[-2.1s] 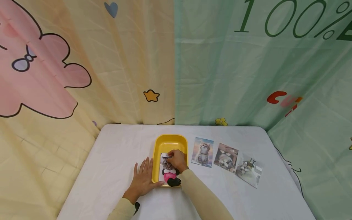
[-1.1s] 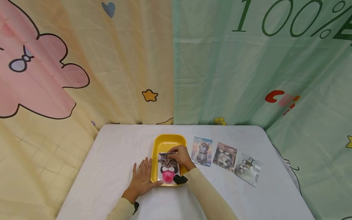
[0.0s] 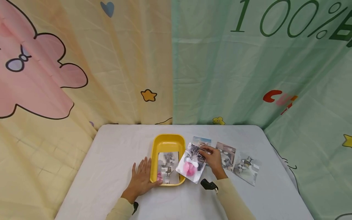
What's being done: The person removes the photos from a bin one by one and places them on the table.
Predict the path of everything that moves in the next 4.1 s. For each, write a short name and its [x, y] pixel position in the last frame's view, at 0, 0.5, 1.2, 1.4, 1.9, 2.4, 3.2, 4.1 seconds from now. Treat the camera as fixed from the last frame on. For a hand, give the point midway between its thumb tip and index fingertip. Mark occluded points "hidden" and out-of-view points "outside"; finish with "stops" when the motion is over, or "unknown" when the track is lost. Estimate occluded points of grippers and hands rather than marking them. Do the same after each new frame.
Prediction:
photo of tabby cat with pink ball: [192, 163] [204, 177] [199, 181] stops
right hand: [199, 150] [210, 165] [204, 168] [205, 165] [187, 154] [168, 149] [163, 155] [163, 155]

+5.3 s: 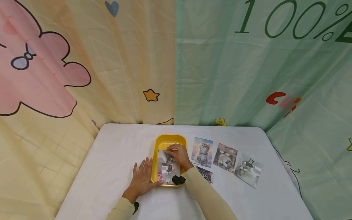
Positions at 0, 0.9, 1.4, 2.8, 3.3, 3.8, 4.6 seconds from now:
pale photo of gray kitten with pink flower: [168, 167] [175, 159] [200, 164] [226, 195] stops
right hand: [164, 152] [184, 144] [209, 149] [230, 173] [199, 158] [175, 152] [166, 153]

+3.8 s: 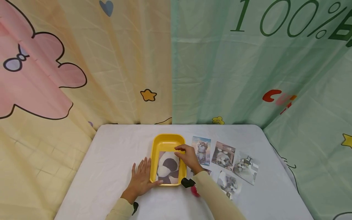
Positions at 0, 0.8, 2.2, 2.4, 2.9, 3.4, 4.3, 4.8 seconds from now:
panda photo: [168, 167] [166, 167] [165, 166] [165, 166] [168, 164] [178, 161] [230, 179] [249, 190]
right hand: [173, 151] [165, 152] [164, 153] [163, 153] [170, 148] [187, 146] [240, 163] unknown

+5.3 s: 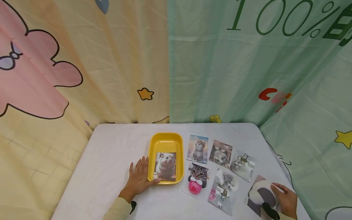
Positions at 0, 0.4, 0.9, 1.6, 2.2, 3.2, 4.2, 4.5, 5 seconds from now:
hamster photo: [165, 166] [165, 166] [165, 166] [165, 166] [165, 166] [163, 165] [165, 162] [167, 158] [178, 151]
right hand: [269, 185] [272, 183] [240, 160] [181, 146] [163, 151] [162, 153] [168, 152] [172, 148] [183, 140]

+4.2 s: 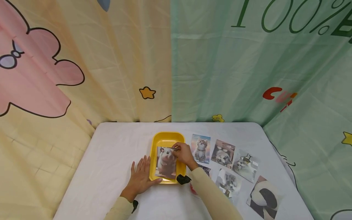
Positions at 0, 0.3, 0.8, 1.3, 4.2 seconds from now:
hamster photo: [166, 163] [169, 159] [179, 152] [193, 148] hidden
right hand: [170, 151] [174, 147] [185, 140] [199, 139] unknown

